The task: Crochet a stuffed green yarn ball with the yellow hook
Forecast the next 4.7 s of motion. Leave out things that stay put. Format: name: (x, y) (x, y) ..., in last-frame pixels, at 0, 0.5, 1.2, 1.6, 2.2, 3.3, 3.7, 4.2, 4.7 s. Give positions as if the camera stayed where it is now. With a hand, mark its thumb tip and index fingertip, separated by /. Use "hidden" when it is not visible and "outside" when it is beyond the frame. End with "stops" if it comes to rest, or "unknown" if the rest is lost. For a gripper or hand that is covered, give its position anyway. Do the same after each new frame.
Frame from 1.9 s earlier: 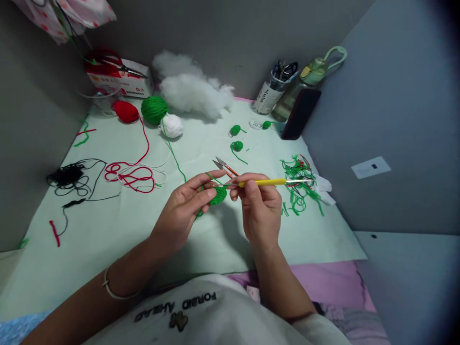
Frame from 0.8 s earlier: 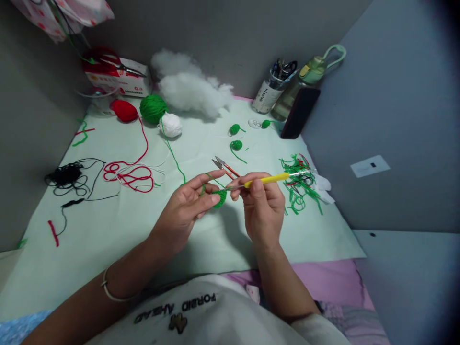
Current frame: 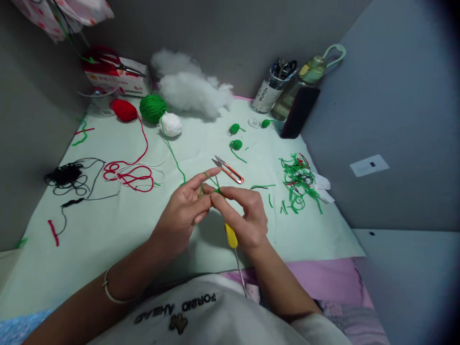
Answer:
yellow-handled crochet hook: (231, 233) (265, 188) (266, 184) (239, 223) (264, 180) (268, 184) (264, 183) (268, 185) (264, 179)
left hand: (224, 193)/(222, 170) (225, 193)/(230, 177) (220, 191)/(223, 172) (227, 192)/(230, 178) (218, 190)/(222, 172) (223, 192)/(229, 180) (225, 193)/(227, 181) (217, 191)/(228, 174) (218, 194)/(223, 172)
right hand: (222, 203)/(211, 198) (242, 184)/(232, 182) (250, 181)/(238, 183) (228, 198)/(216, 194) (248, 179)/(236, 182) (250, 181)/(241, 181) (244, 183)/(233, 182) (253, 182)/(240, 184) (251, 176)/(239, 182)

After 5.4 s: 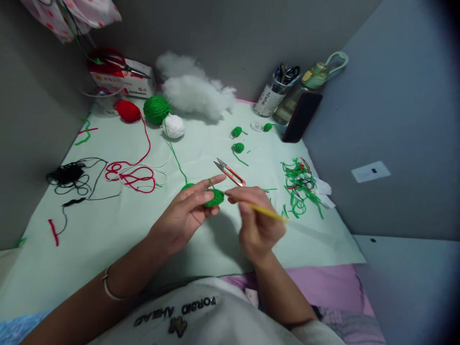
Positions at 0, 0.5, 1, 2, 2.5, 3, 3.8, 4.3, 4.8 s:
yellow-handled crochet hook: (262, 210) (238, 226) (263, 188) (269, 205) (255, 185) (288, 212) (269, 192) (265, 174) (258, 181)
small green crochet piece in progress: (214, 198) (216, 201) (219, 196) (214, 196) (224, 206) (218, 221) (226, 206) (219, 187) (221, 189)
left hand: (219, 193)/(226, 179) (224, 192)/(229, 179) (224, 191)/(230, 177) (219, 189)/(227, 178) (237, 217)/(227, 173) (228, 223)/(235, 189) (228, 205)/(231, 177) (226, 186)/(227, 163) (228, 186)/(221, 156)
right hand: (237, 200)/(226, 196) (227, 202)/(217, 195) (245, 185)/(236, 185) (240, 198)/(230, 192) (248, 183)/(237, 189) (267, 208)/(253, 211) (248, 190)/(239, 189) (246, 174)/(234, 175) (235, 181)/(230, 179)

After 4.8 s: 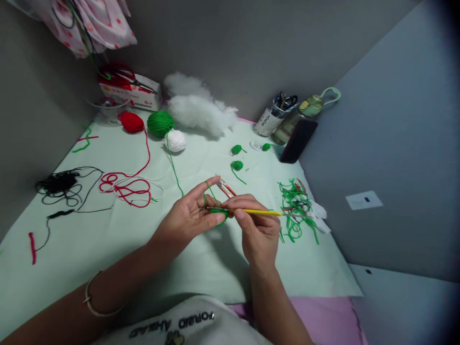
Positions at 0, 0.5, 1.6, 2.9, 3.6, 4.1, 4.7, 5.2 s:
yellow-handled crochet hook: (257, 212) (269, 207) (262, 222) (276, 230) (283, 227) (260, 240) (269, 206) (248, 256)
small green crochet piece in progress: (219, 214) (215, 211) (221, 219) (218, 217) (216, 216) (220, 221) (218, 221) (210, 217)
left hand: (227, 213)/(222, 178) (222, 210)/(220, 183) (227, 214)/(223, 181) (224, 213)/(222, 183) (223, 210)/(227, 190) (226, 210)/(232, 195) (224, 218)/(228, 194) (223, 219)/(221, 187)
right hand: (234, 209)/(230, 207) (250, 205)/(239, 207) (235, 214)/(231, 212) (252, 218)/(239, 216) (251, 217)/(237, 215) (237, 218)/(226, 214) (253, 203)/(242, 209) (225, 227)/(214, 223)

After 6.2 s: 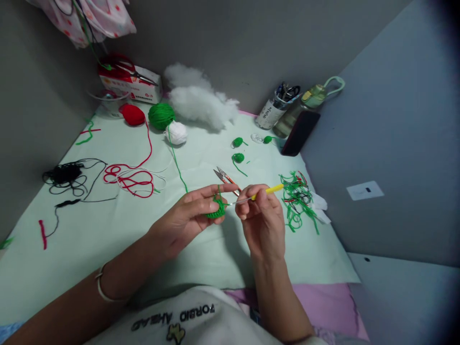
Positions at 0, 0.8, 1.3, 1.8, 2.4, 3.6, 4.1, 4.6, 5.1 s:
yellow-handled crochet hook: (267, 192) (274, 196) (261, 234) (241, 237) (269, 194) (274, 220) (274, 196) (270, 201) (272, 206)
small green crochet piece in progress: (216, 209) (220, 206) (225, 211) (218, 209) (224, 209) (218, 208) (217, 212) (226, 210) (214, 205)
left hand: (226, 204)/(237, 188) (223, 204)/(225, 184) (227, 201)/(233, 184) (228, 200)/(231, 182) (227, 207)/(232, 186) (223, 203)/(230, 186) (227, 208)/(236, 186) (227, 207)/(234, 188) (223, 208)/(227, 184)
right hand: (258, 188)/(246, 198) (255, 193)/(242, 200) (237, 211)/(225, 206) (227, 209)/(218, 202) (252, 191)/(242, 194) (244, 209)/(231, 206) (256, 194)/(244, 199) (249, 197)/(238, 198) (247, 202)/(234, 202)

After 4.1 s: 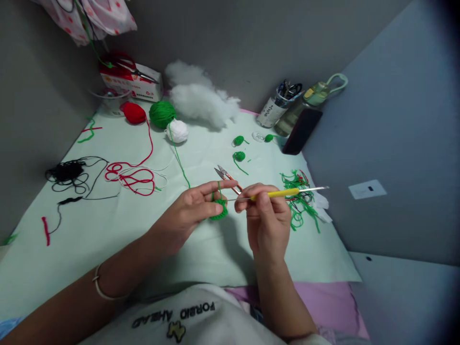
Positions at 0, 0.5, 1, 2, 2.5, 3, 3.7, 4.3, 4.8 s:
yellow-handled crochet hook: (276, 194) (272, 199) (274, 203) (281, 202) (271, 192) (244, 242) (282, 201) (271, 194) (271, 208)
small green crochet piece in progress: (218, 210) (227, 208) (215, 203) (213, 197) (219, 203) (219, 210) (214, 198) (217, 203) (212, 199)
left hand: (229, 205)/(237, 183) (229, 204)/(236, 186) (224, 205)/(228, 181) (222, 194)/(232, 183) (224, 198)/(229, 178) (229, 202)/(231, 178) (223, 191)/(229, 179) (223, 201)/(227, 179) (221, 199)/(229, 178)
right hand: (258, 192)/(246, 196) (251, 194)/(240, 196) (249, 200)/(236, 199) (250, 197)/(241, 193) (256, 189)/(244, 193) (231, 208)/(220, 203) (254, 196)/(243, 193) (252, 192)/(239, 194) (244, 202)/(232, 199)

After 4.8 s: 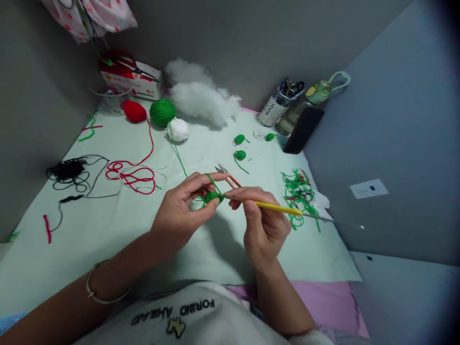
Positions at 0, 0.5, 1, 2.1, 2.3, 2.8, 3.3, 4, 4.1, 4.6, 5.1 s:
yellow-handled crochet hook: (272, 207) (243, 245) (267, 202) (273, 186) (272, 190) (273, 197) (231, 243) (268, 199) (265, 200) (269, 186) (270, 190)
small green crochet piece in progress: (213, 198) (217, 197) (224, 204) (217, 203) (218, 203) (219, 204) (216, 198) (225, 206) (223, 203) (214, 204) (223, 206)
right hand: (245, 201)/(233, 198) (226, 210)/(214, 204) (246, 196)/(235, 195) (260, 183)/(248, 191) (253, 189)/(242, 194) (251, 195)/(237, 198) (217, 210)/(205, 204) (247, 194)/(237, 195) (241, 195)/(233, 192) (256, 184)/(245, 189) (251, 189)/(241, 193)

